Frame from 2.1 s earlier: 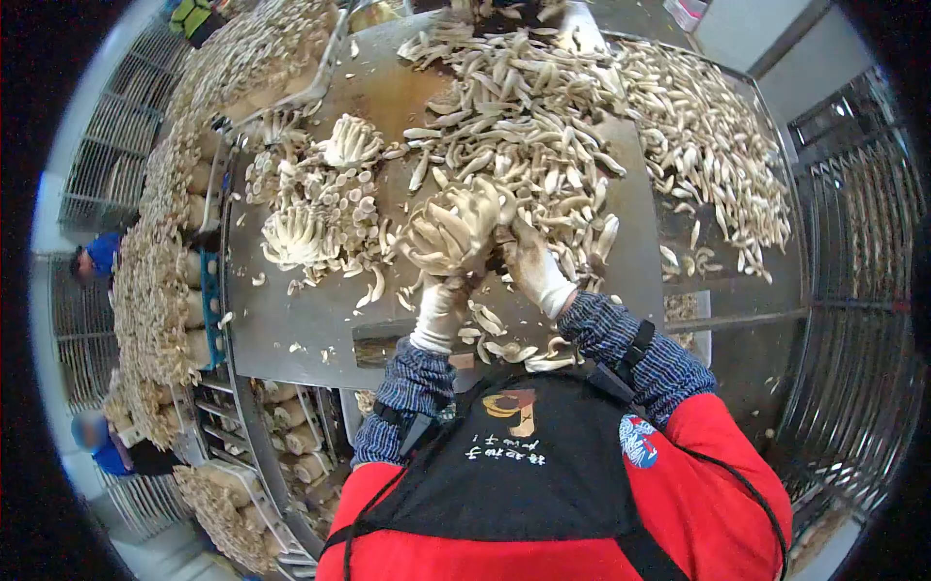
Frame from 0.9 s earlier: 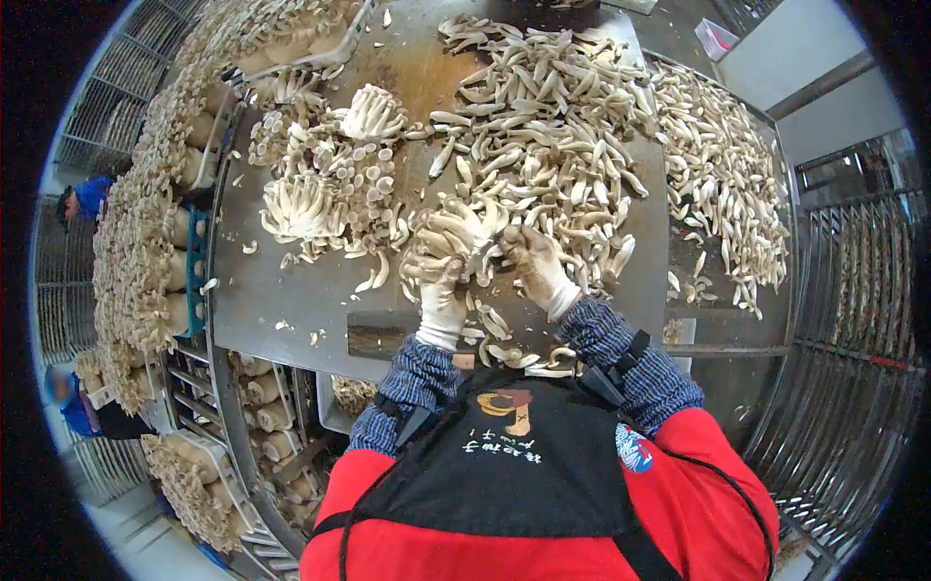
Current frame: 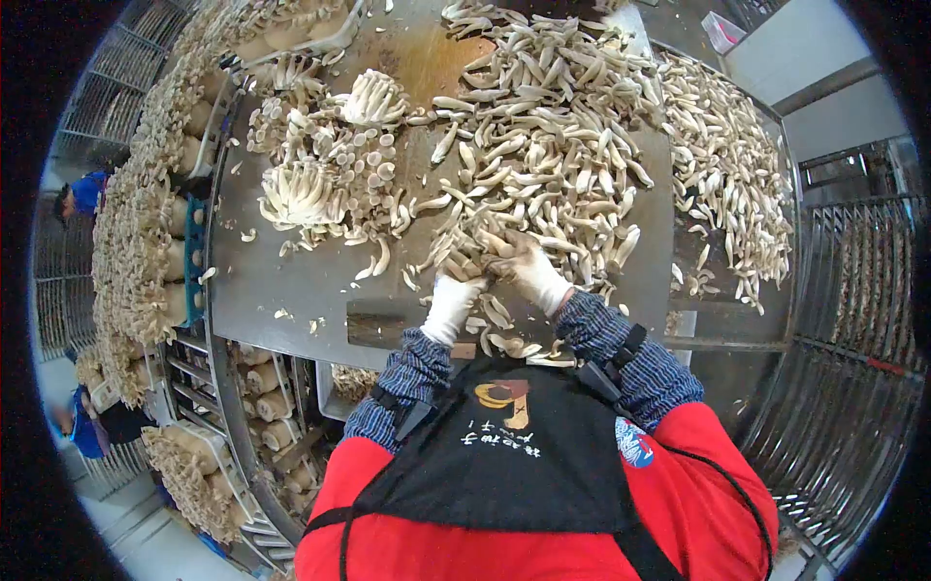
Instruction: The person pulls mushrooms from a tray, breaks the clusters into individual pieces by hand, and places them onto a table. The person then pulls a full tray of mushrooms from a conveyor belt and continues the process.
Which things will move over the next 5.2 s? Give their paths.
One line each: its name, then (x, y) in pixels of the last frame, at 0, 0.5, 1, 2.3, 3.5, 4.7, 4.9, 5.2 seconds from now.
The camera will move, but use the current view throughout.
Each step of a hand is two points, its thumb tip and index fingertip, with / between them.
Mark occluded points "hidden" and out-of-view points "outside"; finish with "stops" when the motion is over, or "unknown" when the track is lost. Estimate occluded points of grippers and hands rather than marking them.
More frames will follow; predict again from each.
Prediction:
large pale mushroom cluster: (468, 245) (424, 264) (489, 254) (512, 233) (461, 247) (467, 222) (448, 217) (461, 230)
left hand: (487, 277)/(478, 258) (445, 267)/(443, 261) (501, 278)/(506, 270) (518, 239)/(521, 226) (416, 237)/(402, 230) (483, 244)/(467, 215) (451, 227)/(449, 210) (469, 236)/(468, 221)
right hand: (485, 271)/(479, 237) (668, 322)/(665, 318) (692, 354)/(702, 356) (548, 257)/(532, 238) (492, 248)/(496, 233) (497, 234)/(497, 215) (495, 240)/(505, 214) (500, 231)/(502, 229)

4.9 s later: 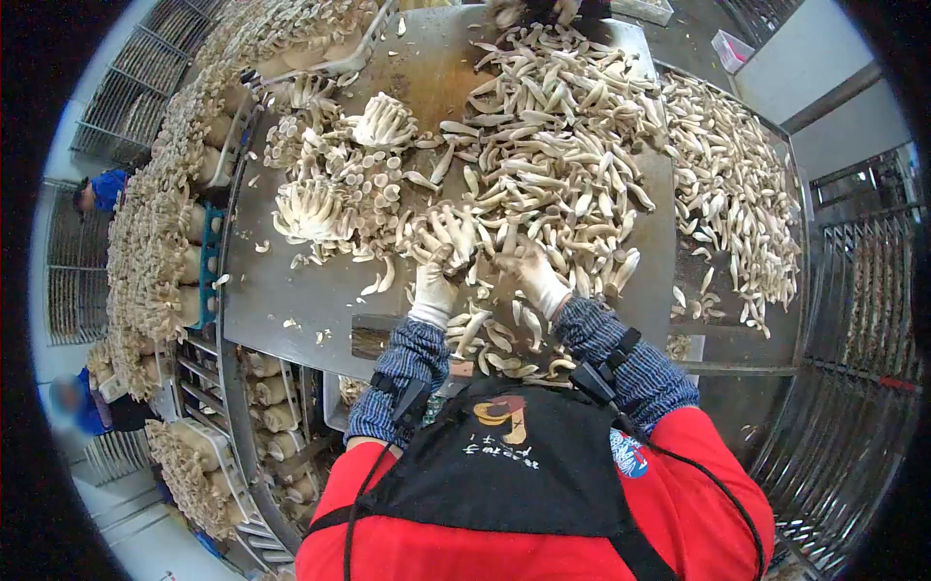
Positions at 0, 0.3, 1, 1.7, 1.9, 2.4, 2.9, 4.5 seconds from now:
large pale mushroom cluster: (448, 240) (459, 252) (461, 248) (445, 242) (442, 242) (480, 246) (455, 208) (515, 227)
left hand: (449, 250)/(449, 233) (467, 259)/(466, 244) (466, 251)/(453, 229) (463, 246)/(461, 233) (452, 236)/(453, 225) (506, 252)/(500, 241) (467, 212)/(469, 211) (509, 232)/(514, 227)
right hand: (490, 262)/(502, 238) (495, 254)/(499, 252) (503, 255)/(496, 248) (493, 259)/(502, 245) (524, 222)/(529, 209) (507, 242)/(509, 234) (525, 209)/(522, 207) (682, 343)/(685, 343)

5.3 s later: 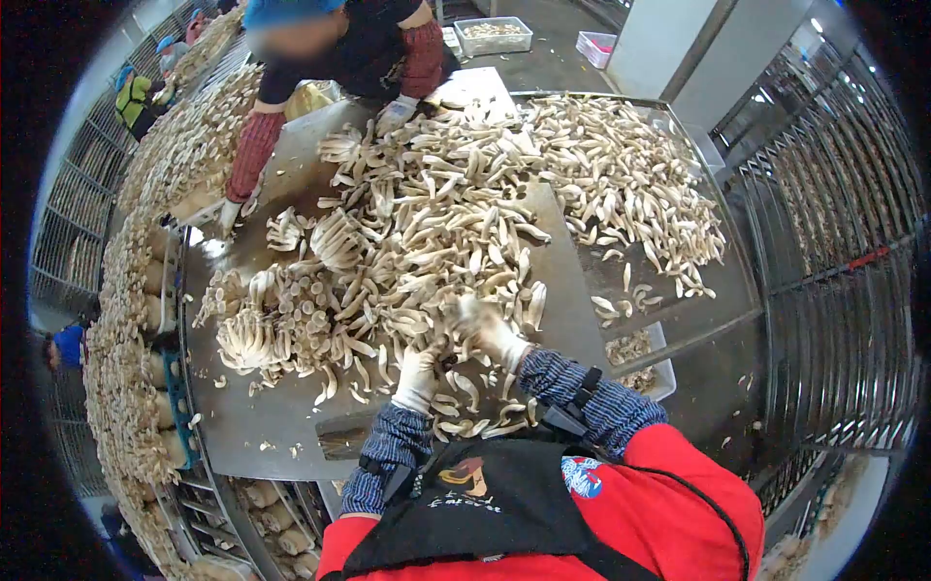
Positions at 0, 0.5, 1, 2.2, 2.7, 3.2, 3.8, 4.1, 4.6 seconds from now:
brown-capped mushroom cluster: (303, 304) (303, 304) (303, 304) (384, 326) (429, 279) (396, 303) (384, 312) (385, 316) (382, 321)
left hand: (439, 336)/(438, 328) (411, 320)/(413, 319) (384, 315)/(378, 301) (374, 345)/(373, 306) (397, 359)/(386, 307) (391, 311)/(387, 301) (394, 323)/(383, 306) (395, 328)/(387, 311) (386, 332)/(390, 324)
right hand: (460, 325)/(459, 306) (447, 301)/(447, 304) (447, 276)/(450, 260) (409, 338)/(386, 281) (453, 269)/(434, 263) (430, 321)/(430, 297) (399, 322)/(394, 296) (399, 316)/(396, 290) (398, 329)/(399, 298)

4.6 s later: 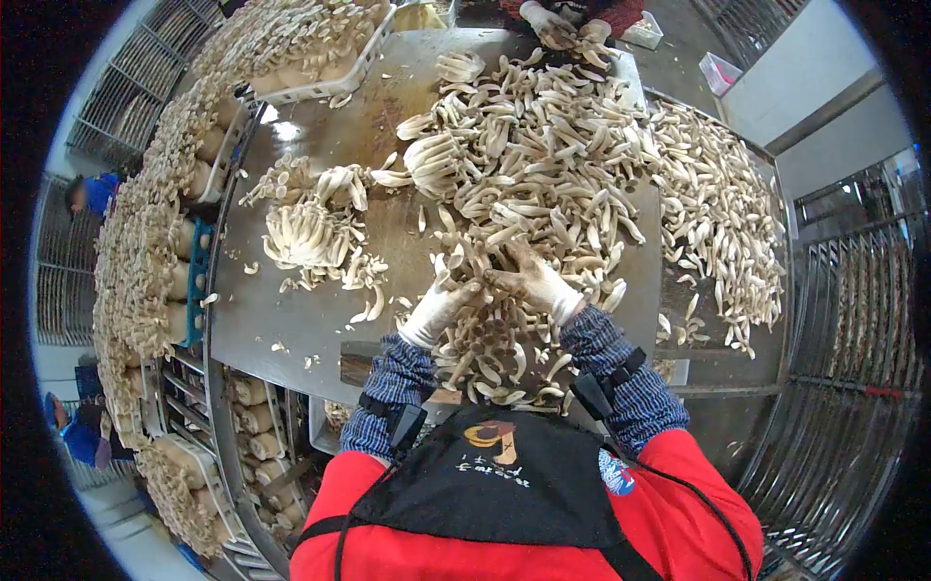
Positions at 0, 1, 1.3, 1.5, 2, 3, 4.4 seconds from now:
brown-capped mushroom cluster: (470, 263) (462, 269) (452, 264) (476, 255) (469, 255) (475, 273) (444, 242)
left hand: (475, 277)/(478, 270) (455, 261)/(467, 261) (444, 250)/(457, 249) (476, 257)/(479, 253) (473, 256)/(472, 249) (449, 249)/(462, 250) (462, 260)/(465, 261)
right hand: (491, 279)/(498, 246) (515, 253)/(516, 241) (508, 252)/(504, 242) (492, 269)/(492, 241) (491, 275)/(484, 239) (511, 278)/(513, 255) (665, 395)/(670, 386)

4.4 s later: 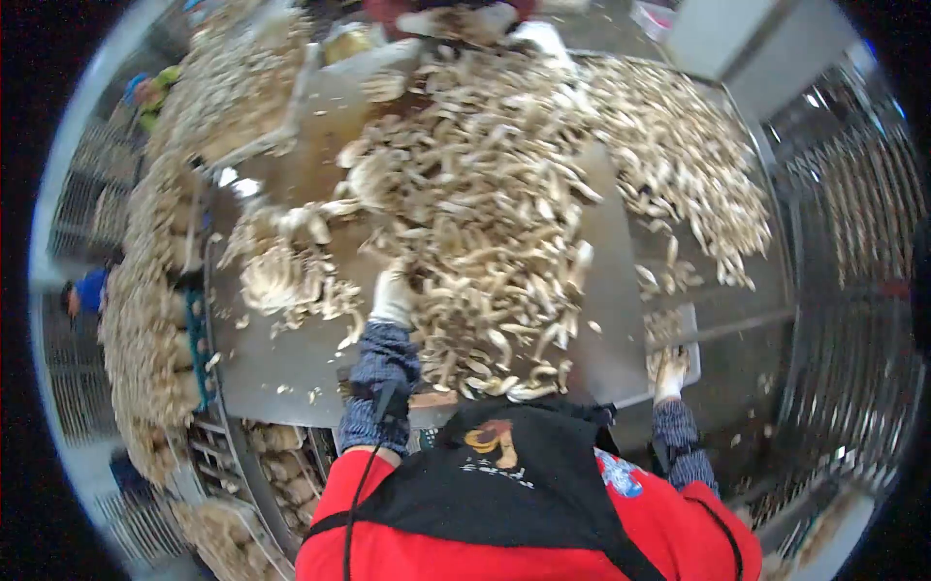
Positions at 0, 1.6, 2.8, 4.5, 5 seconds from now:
compact white-stemmed mushroom cluster: (377, 180) (377, 180) (392, 224) (382, 251) (395, 250)
left hand: (416, 263)/(421, 263) (351, 211)/(337, 191) (392, 239)/(389, 237) (377, 274)/(388, 253) (393, 264)/(380, 248)
right hand: (666, 346)/(670, 337) (465, 234)/(477, 205) (403, 205)/(421, 195) (418, 265)/(418, 242) (418, 268)/(423, 234)

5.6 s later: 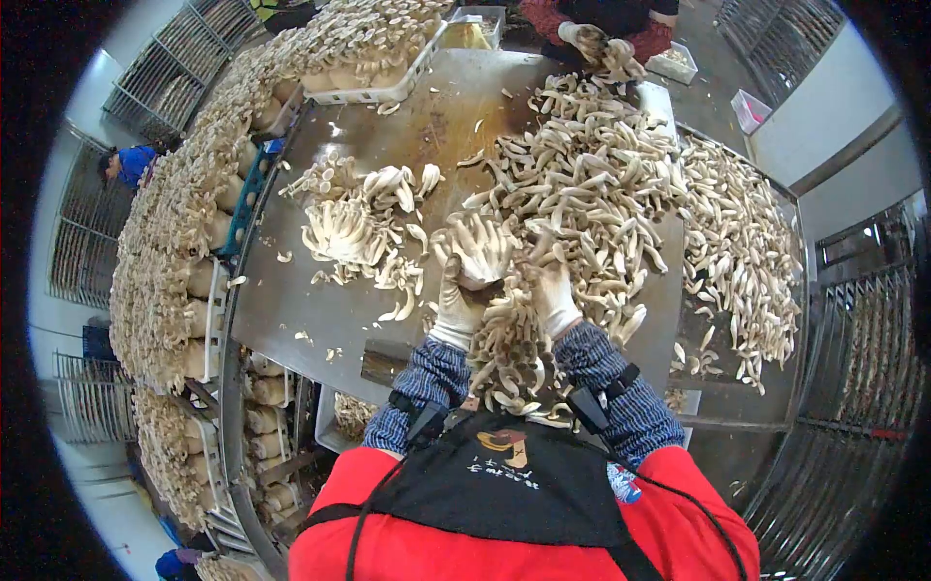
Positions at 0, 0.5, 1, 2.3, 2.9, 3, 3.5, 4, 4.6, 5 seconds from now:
compact white-stemmed mushroom cluster: (476, 248) (487, 257) (486, 269) (485, 282) (487, 272) (492, 274) (499, 273) (491, 280) (498, 299) (488, 281)
left hand: (451, 249)/(470, 233) (481, 269)/(480, 246) (447, 271)/(473, 242) (477, 302)/(469, 271) (492, 312)/(489, 284) (499, 313)/(484, 276) (504, 316)/(484, 267) (501, 306)/(483, 271) (494, 298)/(496, 277) (507, 301)/(482, 263)
right hand: (521, 261)/(525, 247) (505, 282)/(504, 267) (556, 255)/(553, 260) (525, 306)/(531, 280) (549, 276)/(559, 262) (536, 282)/(568, 260) (505, 303)/(518, 270) (522, 291)/(526, 279) (519, 289)/(516, 276) (519, 274)/(532, 251)

